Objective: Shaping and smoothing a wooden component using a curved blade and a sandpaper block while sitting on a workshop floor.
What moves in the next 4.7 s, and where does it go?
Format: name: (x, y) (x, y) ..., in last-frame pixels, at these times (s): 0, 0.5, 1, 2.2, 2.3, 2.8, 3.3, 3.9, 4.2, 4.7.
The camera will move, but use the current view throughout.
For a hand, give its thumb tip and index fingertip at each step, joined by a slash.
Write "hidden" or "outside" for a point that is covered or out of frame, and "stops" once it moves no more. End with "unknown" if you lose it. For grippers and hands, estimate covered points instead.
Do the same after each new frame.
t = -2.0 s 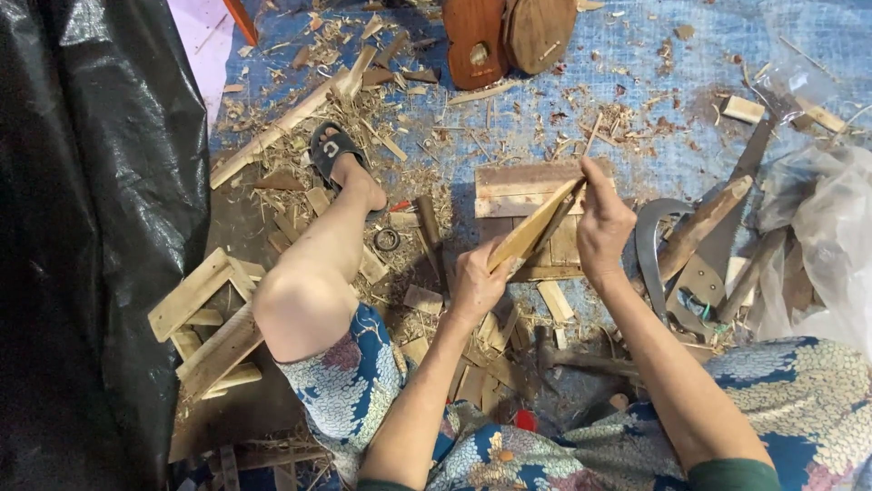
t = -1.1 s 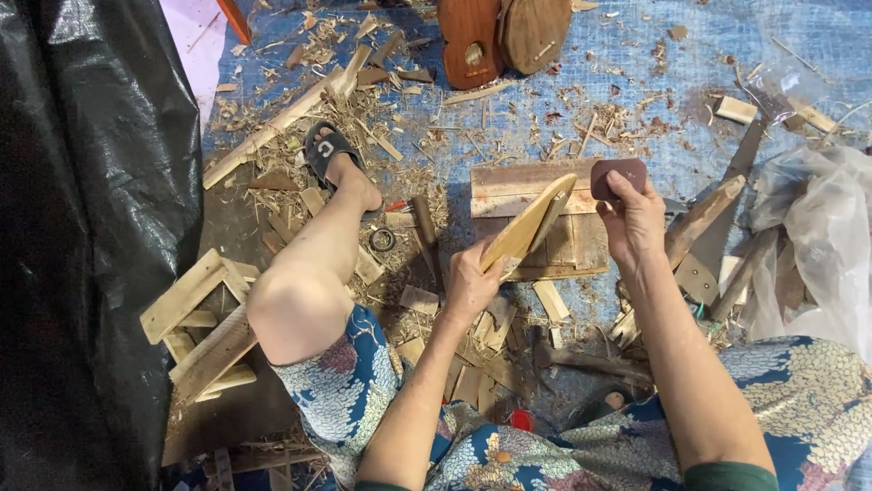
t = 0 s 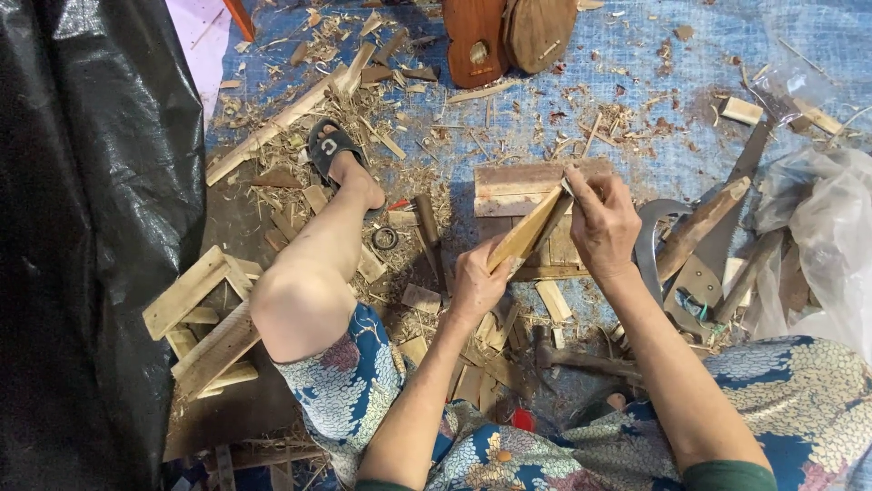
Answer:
dark red sandpaper piece: (567, 185) (580, 177) (580, 176) (573, 177) (579, 174) (575, 174) (572, 182) (572, 171) stops

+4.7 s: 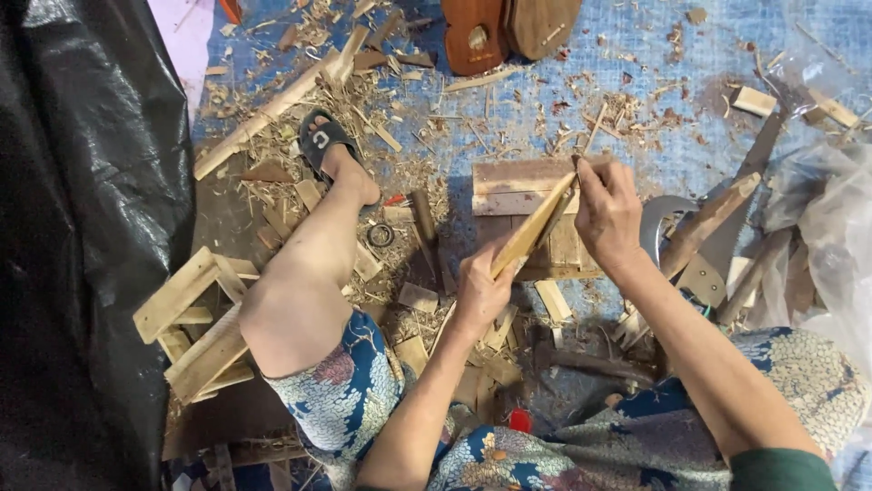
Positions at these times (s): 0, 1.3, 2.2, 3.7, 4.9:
oval wooden board with braces: (533, 226) (534, 229) (543, 235) (519, 242) (516, 242)
dark red sandpaper piece: (576, 164) (578, 167) (652, 166) (556, 200) (547, 196)
left hand: (520, 260)/(523, 239) (516, 262)/(518, 241) (503, 259)/(493, 244) (507, 265)/(511, 245) (509, 263)/(510, 243)
right hand: (585, 176)/(568, 164) (590, 176)/(578, 166) (649, 167)/(661, 169) (570, 185)/(555, 177) (562, 187)/(549, 175)

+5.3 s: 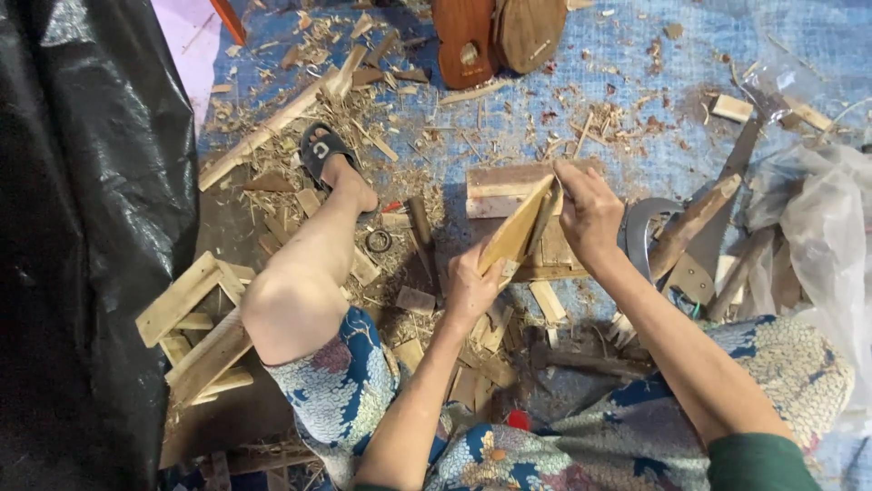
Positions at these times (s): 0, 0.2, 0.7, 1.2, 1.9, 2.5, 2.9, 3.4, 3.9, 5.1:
dark red sandpaper piece: (557, 177) (554, 175) (554, 172) (555, 173) (541, 183) (558, 170) (545, 179) (544, 183) (534, 190) hidden
right hand: (561, 180)/(550, 167) (559, 182)/(547, 168) (561, 180)/(550, 167) (562, 181)/(550, 164) (556, 183)/(539, 168) (568, 178)/(552, 164) (564, 178)/(544, 167) (559, 176)/(539, 167) (545, 191)/(528, 185) (518, 225)/(492, 215)

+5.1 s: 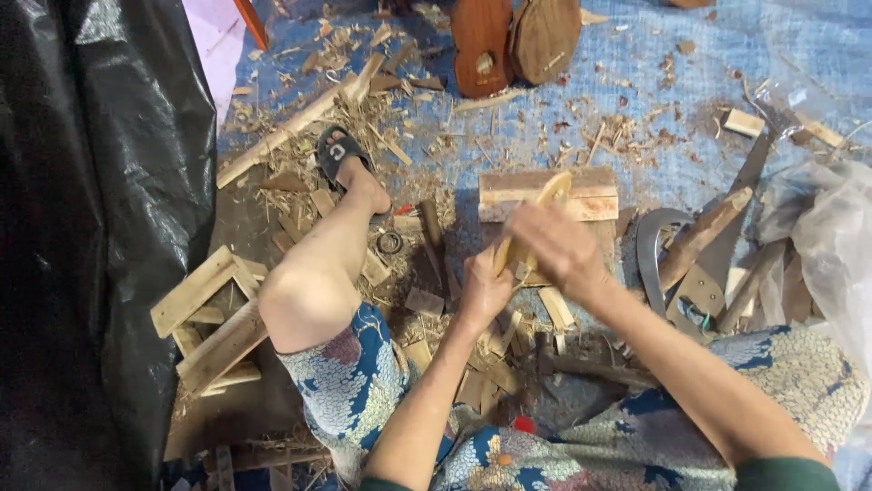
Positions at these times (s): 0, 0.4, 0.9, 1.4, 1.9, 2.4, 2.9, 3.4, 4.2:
oval wooden board with braces: (531, 222) (532, 217) (522, 237) (522, 237) (523, 237) (548, 235) (553, 241) (553, 262) (550, 267)
dark red sandpaper piece: hidden hidden (546, 192) (548, 191) (588, 180) (627, 169) (635, 170) (621, 174) (614, 171)
left hand: (512, 263)/(518, 247) (514, 259)/(517, 253) (517, 258)/(519, 239) (515, 262)/(517, 238) (514, 262)/(516, 240) (520, 261)/(512, 253) (517, 257)/(510, 247) (518, 260)/(508, 203) (530, 269)/(526, 245)
right hand: (527, 233)/(502, 222) (517, 249)/(495, 237) (561, 187)/(541, 176) (569, 191)/(546, 171) (567, 191)/(543, 175) (632, 174)/(625, 165) (638, 178)/(627, 174) (634, 180)/(618, 166) (634, 176)/(618, 160)

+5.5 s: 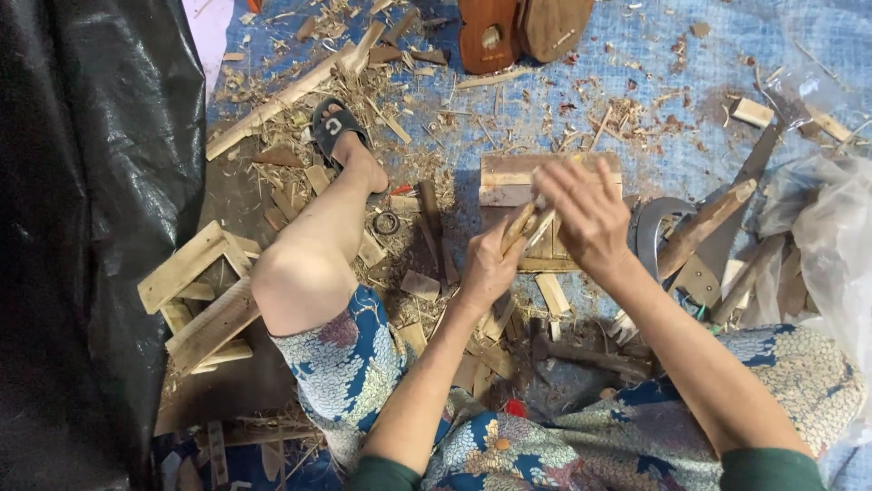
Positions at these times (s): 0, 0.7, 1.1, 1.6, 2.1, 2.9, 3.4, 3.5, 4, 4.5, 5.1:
oval wooden board with braces: (525, 225) (538, 215) (533, 218) (536, 208) (542, 209) (525, 231) (530, 223) (526, 229) (535, 213) (525, 228) (525, 229)
dark red sandpaper piece: (540, 198) (549, 192) (554, 189) (600, 156) (600, 170) hidden hidden hidden hidden hidden hidden
right hand: (561, 187)/(534, 172) (557, 197)/(524, 186) (571, 182)/(540, 166) (611, 166)/(599, 147) (606, 169)/(614, 166) (547, 209)/(526, 194) (567, 195)/(534, 184) (563, 195)/(529, 185) (543, 202)/(520, 193) (559, 204)/(528, 195) (549, 197)/(529, 187)

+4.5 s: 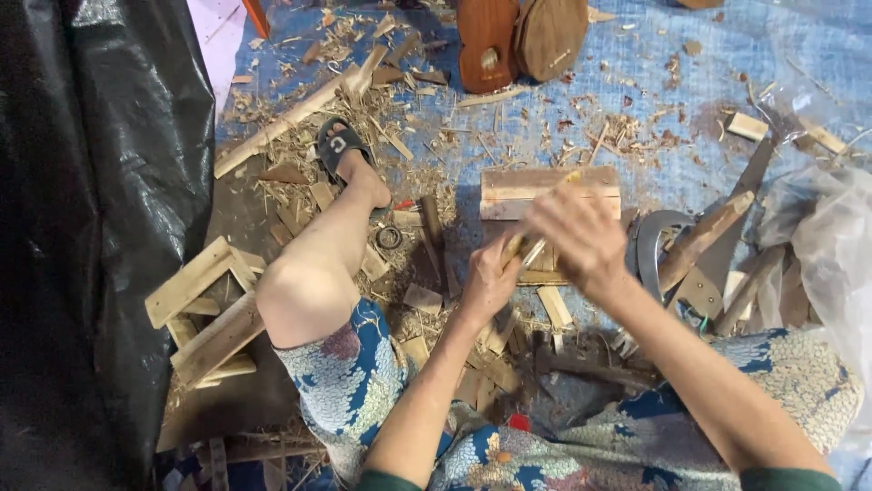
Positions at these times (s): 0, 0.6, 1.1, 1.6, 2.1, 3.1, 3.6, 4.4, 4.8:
oval wooden board with braces: (525, 243) (524, 244) (531, 237) (530, 240) (530, 241) (530, 240) (536, 229) (536, 221) (538, 222)
dark red sandpaper piece: hidden hidden hidden hidden hidden hidden hidden (604, 173) (617, 197)
right hand: (557, 219)/(526, 210) (547, 213)/(527, 203) (565, 208)/(537, 195) (560, 205)/(535, 194) (539, 221)/(513, 211) (554, 207)/(530, 196) (577, 181)/(558, 167) (610, 174)/(615, 184) (620, 181)/(627, 197)

